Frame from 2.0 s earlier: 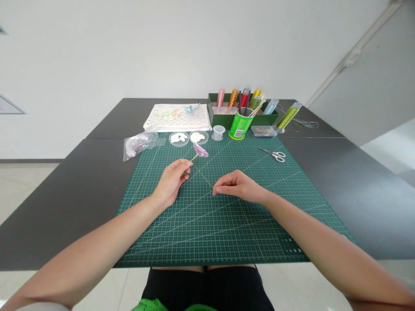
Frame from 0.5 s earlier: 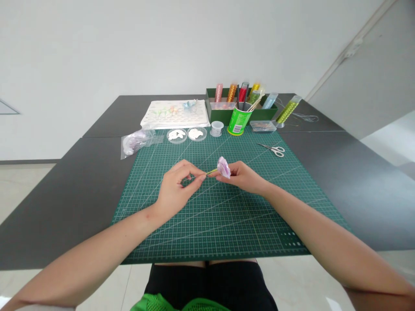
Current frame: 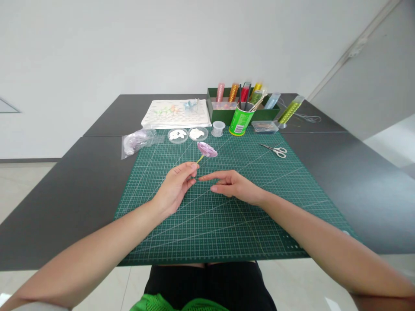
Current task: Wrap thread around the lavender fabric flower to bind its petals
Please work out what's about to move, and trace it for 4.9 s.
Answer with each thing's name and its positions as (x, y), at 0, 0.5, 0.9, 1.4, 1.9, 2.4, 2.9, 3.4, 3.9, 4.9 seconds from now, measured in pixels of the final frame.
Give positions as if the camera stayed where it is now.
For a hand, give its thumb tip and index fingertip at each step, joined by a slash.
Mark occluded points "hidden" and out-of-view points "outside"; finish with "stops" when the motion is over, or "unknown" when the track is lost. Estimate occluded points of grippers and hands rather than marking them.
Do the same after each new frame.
lavender fabric flower with green stem: (206, 150) (199, 146) (196, 145) (203, 148) (215, 167) (237, 202) (236, 187) (218, 159) (221, 163) (225, 172)
thin green thread: (198, 175) (206, 168) (206, 164) (203, 176) (210, 187) (219, 183) (214, 180) (205, 175) (205, 181) (216, 178)
left hand: (199, 164)/(197, 172) (195, 160)/(192, 167) (192, 158)/(190, 163) (194, 160)/(194, 162) (201, 173)/(202, 176) (219, 201)/(219, 204) (214, 188)/(214, 192) (198, 168)/(200, 172) (206, 173)/(205, 177) (211, 178)/(208, 185)
right hand: (209, 190)/(198, 182) (219, 169)/(218, 174) (222, 168)/(221, 172) (211, 196)/(212, 199) (220, 200)/(218, 204) (225, 167)/(220, 167) (215, 174)/(213, 173) (209, 183)/(207, 184) (204, 190)/(202, 192) (227, 161)/(230, 168)

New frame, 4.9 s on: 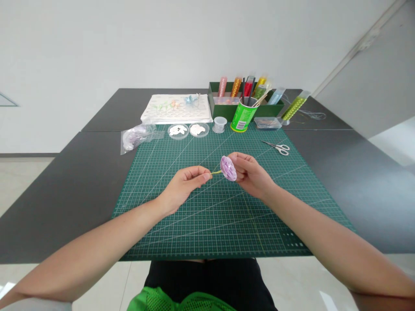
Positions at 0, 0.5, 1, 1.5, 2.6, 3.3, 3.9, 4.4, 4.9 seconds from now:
lavender fabric flower with green stem: (227, 168) (219, 157) (219, 156) (218, 156) (226, 171) (238, 197) (232, 173) (211, 152) (229, 184)
thin green thread: (217, 175) (211, 173) (214, 183) (205, 172) (212, 179) (217, 184) (214, 181) (203, 177) (216, 180)
left hand: (212, 174)/(209, 182) (206, 165)/(203, 173) (206, 164)/(203, 171) (205, 165)/(203, 170) (209, 181)/(210, 183) (219, 198)/(217, 200) (209, 180)/(209, 186) (195, 162)/(195, 167) (211, 187)/(209, 192)
right hand: (229, 157)/(232, 165) (219, 170)/(220, 169) (225, 159)/(231, 158) (210, 179)/(200, 174) (222, 183)/(207, 181) (223, 172)/(213, 173) (214, 184)/(209, 186) (218, 192)/(208, 196) (228, 175)/(217, 175)

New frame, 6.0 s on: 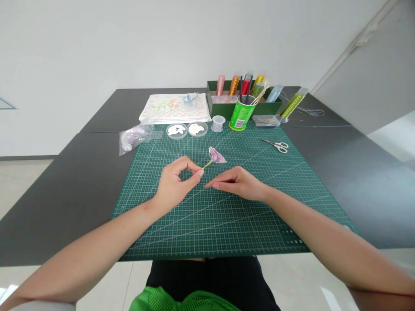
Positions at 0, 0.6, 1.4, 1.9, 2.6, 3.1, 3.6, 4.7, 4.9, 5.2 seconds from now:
lavender fabric flower with green stem: (216, 156) (223, 165) (222, 163) (223, 162) (223, 163) (217, 158) (216, 160) (229, 173) (218, 158) (213, 155)
thin green thread: (204, 179) (215, 176) (208, 175) (210, 175) (211, 176) (209, 174) (210, 174) (213, 179) (207, 177) (207, 176)
left hand: (202, 171)/(199, 178) (208, 176)/(204, 180) (206, 175)/(203, 182) (208, 175)/(205, 180) (213, 176)/(212, 184) (208, 173)/(208, 180) (203, 171)/(203, 179) (208, 182)/(206, 188) (200, 170)/(200, 179) (198, 165)/(198, 174)
right hand: (211, 187)/(204, 190) (222, 159)/(231, 168) (214, 182)/(202, 176) (210, 174)/(212, 174) (210, 175)/(213, 177) (211, 173)/(210, 177) (219, 180)/(216, 183) (212, 178)/(215, 181) (213, 184)/(214, 187) (215, 187)/(216, 192)

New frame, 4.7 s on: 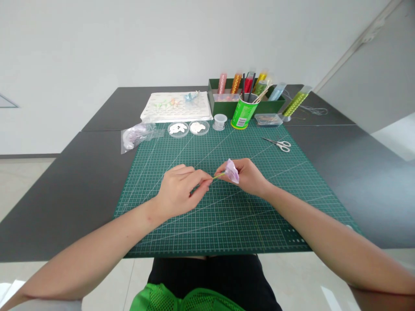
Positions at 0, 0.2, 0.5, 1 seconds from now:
lavender fabric flower with green stem: (231, 172) (220, 156) (215, 153) (225, 172)
left hand: (210, 180)/(208, 186) (203, 168)/(202, 177) (200, 164)/(200, 173) (209, 178)/(206, 183)
right hand: (214, 176)/(217, 180) (215, 182)/(216, 186) (217, 185)/(218, 190) (226, 184)/(222, 187)

